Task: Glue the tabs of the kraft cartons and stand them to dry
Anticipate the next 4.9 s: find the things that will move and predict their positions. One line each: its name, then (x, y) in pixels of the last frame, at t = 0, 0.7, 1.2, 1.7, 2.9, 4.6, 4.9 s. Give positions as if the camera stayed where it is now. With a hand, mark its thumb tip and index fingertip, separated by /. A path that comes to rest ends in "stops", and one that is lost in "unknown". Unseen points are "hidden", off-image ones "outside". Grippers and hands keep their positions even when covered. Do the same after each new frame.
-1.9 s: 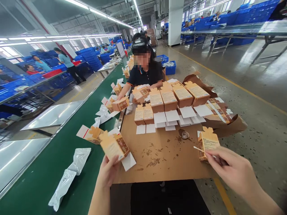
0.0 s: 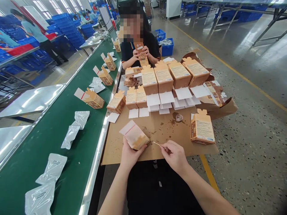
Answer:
glue swab: (158, 145) (166, 145) (168, 149) (174, 146) (163, 145) (186, 141) (186, 135)
kraft carton: (136, 136) (73, 148) (89, 91) stops
kraft carton: (117, 103) (117, 103) (117, 103) (116, 131) (139, 137) (61, 128) (61, 128)
left hand: (145, 144)/(132, 136) (93, 146)/(74, 150) (110, 110)/(105, 108) (121, 140)/(110, 130) (147, 144)/(133, 138) (88, 144)/(56, 149) (124, 117)/(104, 107)
right hand: (162, 146)/(161, 152) (170, 147)/(170, 153) (172, 151)/(171, 156) (179, 150)/(178, 154) (167, 147)/(167, 155) (191, 144)/(190, 147) (192, 139)/(190, 143)

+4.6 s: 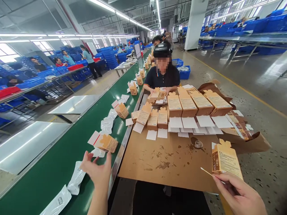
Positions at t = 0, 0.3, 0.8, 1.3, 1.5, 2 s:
glue swab: (208, 173) (208, 165) (222, 173) (231, 175) (231, 166) (215, 146)
kraft carton: (144, 115) (144, 115) (150, 109) (153, 113) stops
kraft carton: (135, 116) (135, 116) (135, 116) (140, 114) (139, 112) (144, 121)
left hand: (111, 152)/(87, 150) (143, 132)/(130, 120) (153, 117)/(146, 109) (135, 120)/(134, 109) (137, 118)/(133, 108) (143, 119)/(141, 115)
right hand: (213, 178)/(212, 181) (215, 173)/(213, 176) (229, 181)/(225, 184) (235, 182)/(232, 186) (235, 170)/(231, 177) (217, 147)/(215, 153)

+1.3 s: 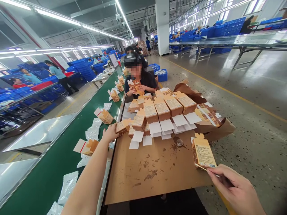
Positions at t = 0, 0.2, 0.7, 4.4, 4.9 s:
glue swab: (202, 168) (200, 160) (190, 142) (171, 142) (171, 142)
kraft carton: (123, 126) (121, 124) (128, 132) (124, 133) (124, 133)
white glue bottle with blue nozzle: hidden hidden hidden (197, 186) (199, 178)
left hand: (118, 134)/(116, 122) (120, 131)/(114, 121) (126, 130)/(124, 126) (197, 212)/(198, 176) (195, 194)/(197, 169)
right hand: (209, 172)/(208, 176) (207, 161)/(206, 168) (194, 142)/(193, 148) (190, 171)/(191, 166) (187, 170)/(190, 163)

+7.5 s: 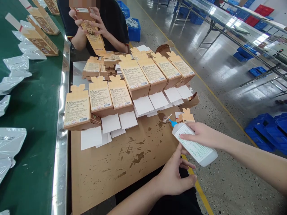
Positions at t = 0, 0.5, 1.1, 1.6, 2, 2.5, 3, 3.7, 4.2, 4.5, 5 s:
white glue bottle with blue nozzle: (195, 144) (195, 145) (196, 147) (197, 149) (197, 151) (197, 153) (197, 154) (196, 155) stops
left hand: (199, 185)/(186, 138) (200, 188)/(186, 139) (203, 192)/(187, 141) (204, 196)/(188, 142) (204, 198)/(187, 144) (207, 204)/(189, 146) (208, 206)/(190, 147) (206, 207)/(190, 149) (203, 207)/(187, 148) (203, 208)/(187, 149) (206, 213)/(188, 150)
right hand: (176, 137)/(183, 135) (175, 139)/(181, 136) (176, 140)/(183, 138) (176, 142)/(182, 140) (176, 144)/(182, 141) (177, 146)/(182, 142) (177, 146)/(182, 142) (176, 148)/(182, 144) (175, 149)/(182, 145) stops

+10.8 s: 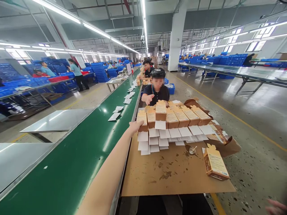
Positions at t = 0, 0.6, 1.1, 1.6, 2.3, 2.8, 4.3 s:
glue swab: (194, 149) (194, 149) (194, 152) (196, 152) (165, 176) (180, 176) (186, 174)
kraft carton: (142, 120) (133, 168) (135, 170) (138, 167) (142, 165) (146, 170) (97, 161)
left hand: (144, 120)/(141, 122) (134, 171)/(129, 162) (143, 172)/(133, 168) (146, 168)/(135, 162) (149, 166)/(138, 162) (157, 176)/(141, 173) (141, 128)/(138, 131)

